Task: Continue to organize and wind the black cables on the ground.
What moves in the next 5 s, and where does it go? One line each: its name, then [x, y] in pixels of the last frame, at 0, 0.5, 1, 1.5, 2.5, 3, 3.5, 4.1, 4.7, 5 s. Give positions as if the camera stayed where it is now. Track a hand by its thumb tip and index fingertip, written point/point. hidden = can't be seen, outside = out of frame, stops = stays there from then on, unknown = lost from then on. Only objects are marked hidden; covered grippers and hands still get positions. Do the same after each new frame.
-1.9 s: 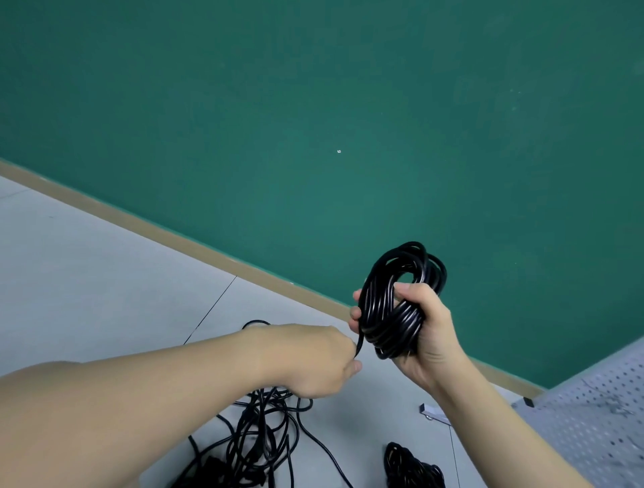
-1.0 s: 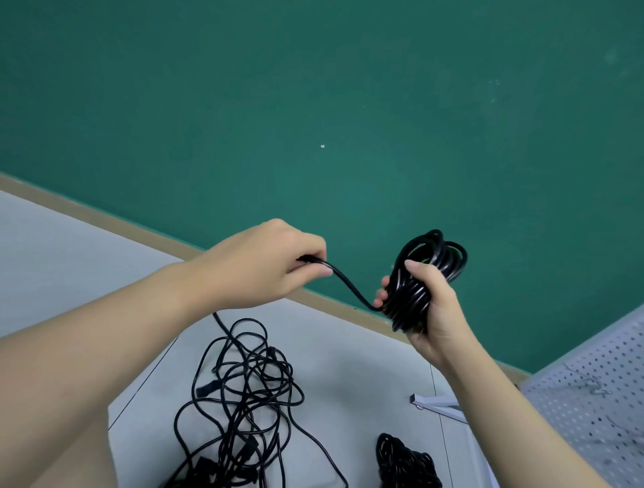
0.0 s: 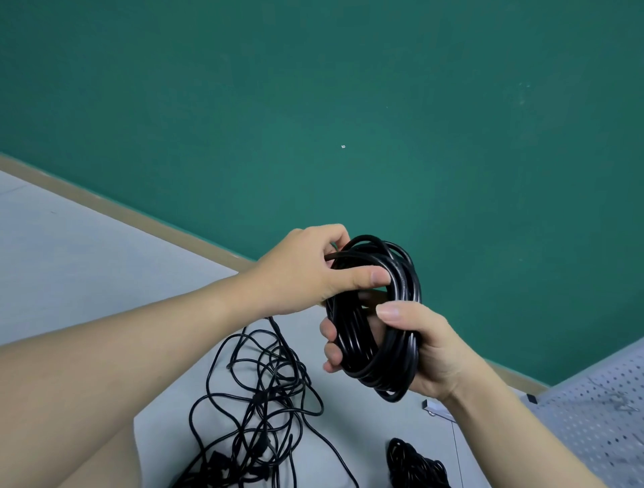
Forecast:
black power cable: [380, 327] [459, 308] [435, 302] [432, 295] [545, 289] [477, 276] [462, 276] [475, 280] [410, 303] [364, 354]
left hand: [385, 275]/[343, 266] [367, 242]/[331, 272] [386, 270]/[356, 311] [394, 273]/[347, 312] [350, 251]/[295, 273] [369, 266]/[330, 264] [348, 267]/[320, 279] [380, 273]/[358, 286] [372, 277]/[351, 283] [388, 345]/[365, 335]
right hand: [370, 316]/[321, 308] [453, 271]/[371, 270] [448, 273]/[372, 276] [439, 271]/[381, 270] [571, 249]/[529, 259] [468, 246]/[457, 254] [449, 252]/[441, 261] [451, 259]/[450, 269] [369, 326]/[394, 324] [324, 380]/[319, 330]

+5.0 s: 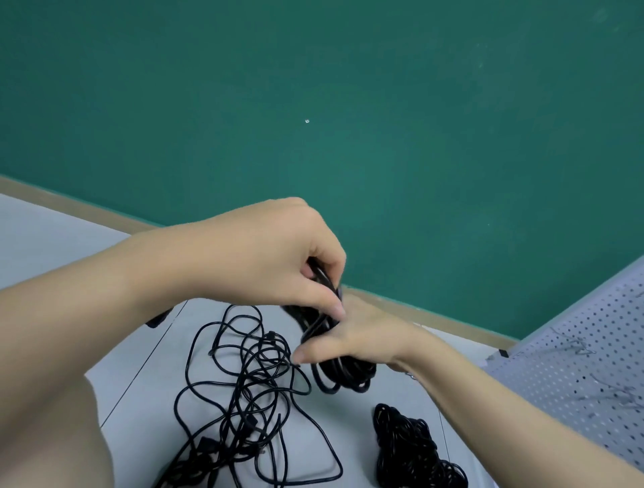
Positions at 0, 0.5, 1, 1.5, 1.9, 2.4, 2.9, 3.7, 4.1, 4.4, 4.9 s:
black power cable: [330, 324] [289, 332] [364, 279] [367, 269] [350, 259] [344, 242] [345, 230] [379, 230] [370, 243] [360, 240] [344, 215]
left hand: [350, 312]/[327, 304] [342, 307]/[303, 300] [329, 263]/[299, 278] [377, 269]/[329, 307] [373, 274]/[341, 295] [337, 252]/[343, 272] [351, 235]/[309, 273] [358, 224]/[332, 263] [354, 246]/[328, 280] [367, 260]/[341, 276] [376, 238]/[340, 263]
right hand: [294, 354]/[288, 307] [276, 395]/[291, 368] [338, 276]/[339, 282] [338, 298]/[356, 280] [322, 294]/[345, 240] [327, 274]/[330, 258] [332, 249]/[352, 254] [360, 278]/[336, 255] [330, 295]/[335, 279] [330, 278]/[326, 269] [323, 255]/[328, 256]

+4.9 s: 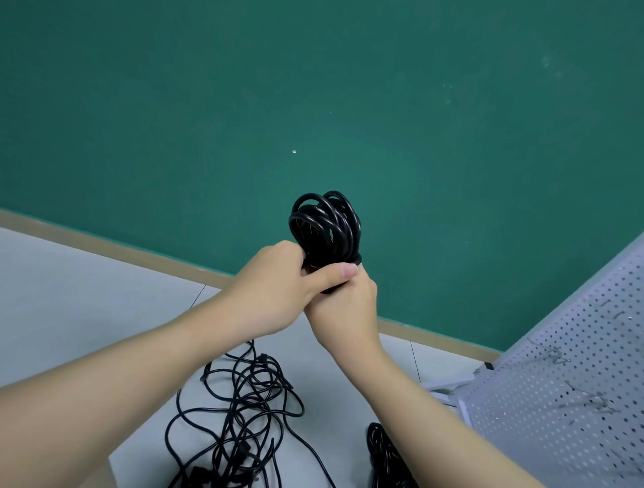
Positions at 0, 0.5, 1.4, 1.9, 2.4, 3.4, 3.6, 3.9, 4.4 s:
black power cable: [328, 241] [322, 250] [355, 261] [362, 254] [363, 245] [331, 265] [338, 265] [342, 272] [331, 278]
left hand: [355, 262]/[326, 284] [352, 260]/[318, 300] [357, 271]/[361, 271] [342, 260]/[349, 262] [328, 221]/[304, 262] [327, 250]/[317, 290] [332, 244]/[320, 288] [335, 255]/[316, 296] [326, 273]/[316, 300]
right hand: [310, 278]/[315, 279] [310, 301]/[327, 273] [331, 282]/[341, 254] [345, 269]/[338, 263] [346, 263]/[344, 260] [316, 290]/[320, 267] [321, 293]/[323, 270] [323, 301]/[325, 279] [313, 312]/[321, 288]

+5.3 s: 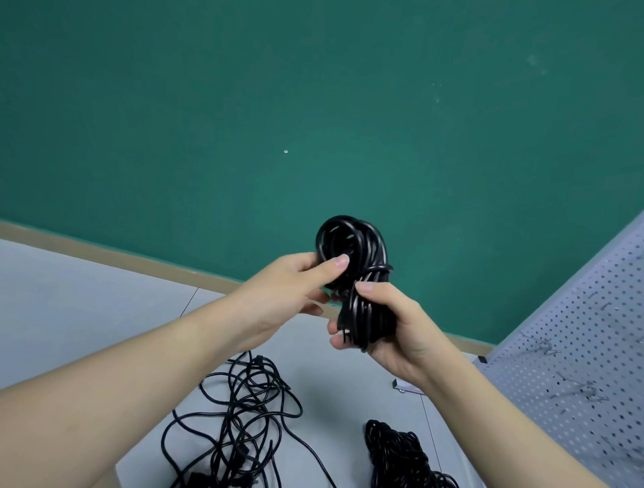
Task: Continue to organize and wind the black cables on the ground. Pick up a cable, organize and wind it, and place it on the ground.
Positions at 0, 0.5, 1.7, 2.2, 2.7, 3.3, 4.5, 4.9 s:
black power cable: [360, 277] [390, 296] [360, 455] [355, 449] stops
black power cable: [240, 426] [240, 426] [240, 426] [240, 426] [240, 426] [239, 460] [254, 311] [304, 272]
left hand: [345, 260]/[350, 271] [372, 273]/[378, 289] [352, 440]/[351, 440] [341, 415]/[344, 417] [244, 346]/[230, 352] [231, 469]/[238, 458] [266, 265]/[277, 266] [319, 234]/[338, 285]
right hand: [352, 290]/[330, 280] [387, 273]/[374, 288] [366, 448]/[363, 449] [362, 440]/[359, 424] [324, 358]/[329, 350] [259, 476]/[254, 450] [300, 312]/[306, 333] [360, 278]/[366, 302]

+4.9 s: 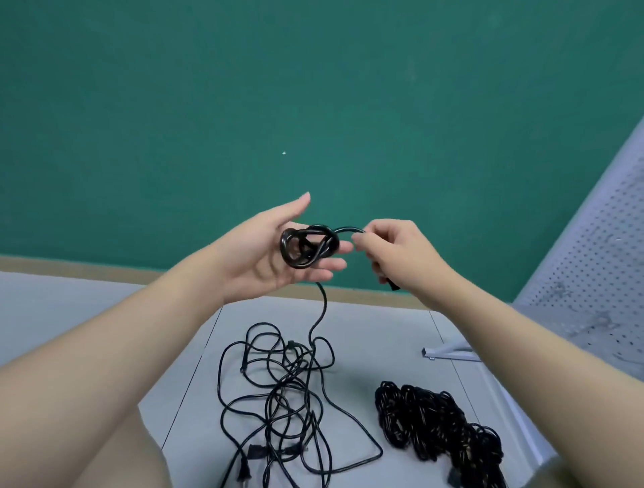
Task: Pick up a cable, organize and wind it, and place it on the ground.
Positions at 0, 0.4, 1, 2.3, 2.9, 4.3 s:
black power cable: [312, 247] [297, 231] [302, 233] [342, 254] [342, 244] [349, 249]
left hand: [313, 203]/[338, 245] [283, 183]/[314, 228] [278, 183]/[307, 237] [332, 216]/[338, 243] [325, 221]/[325, 237] [301, 239]/[310, 229]
right hand: [356, 238]/[363, 255] [349, 231]/[344, 238] [302, 233]/[300, 245] [341, 239]/[353, 251] [343, 233]/[348, 246] [368, 219]/[373, 235]

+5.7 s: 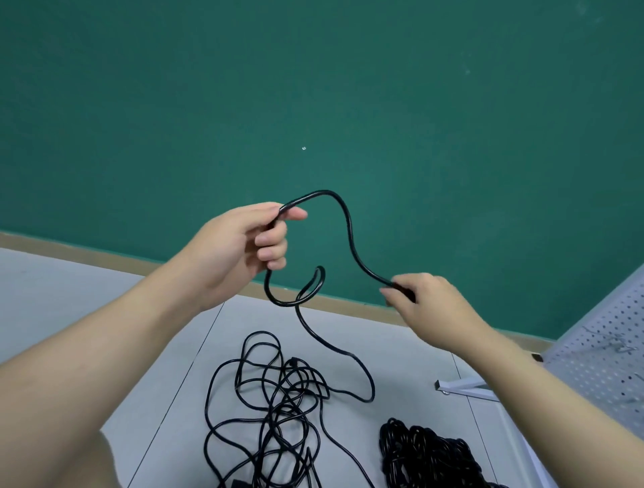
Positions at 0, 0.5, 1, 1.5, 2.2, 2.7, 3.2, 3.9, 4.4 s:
black power cable: [312, 252] [343, 266] [376, 258] [377, 271] [397, 300] [365, 310] [366, 311] [376, 318] [408, 279]
left hand: [277, 212]/[302, 221] [300, 207]/[318, 257] [365, 276]/[352, 336] [369, 294]/[363, 339] [322, 266]/[288, 281] [369, 274]/[342, 272] [367, 256]/[338, 286] [359, 235]/[323, 279] [354, 275]/[360, 302]
right hand: [382, 290]/[402, 313] [378, 252]/[374, 262] [412, 221]/[373, 234] [354, 267]/[360, 294] [415, 239]/[461, 259] [337, 317]/[339, 325] [336, 316]/[337, 327] [334, 314]/[344, 337] [388, 264]/[379, 276]

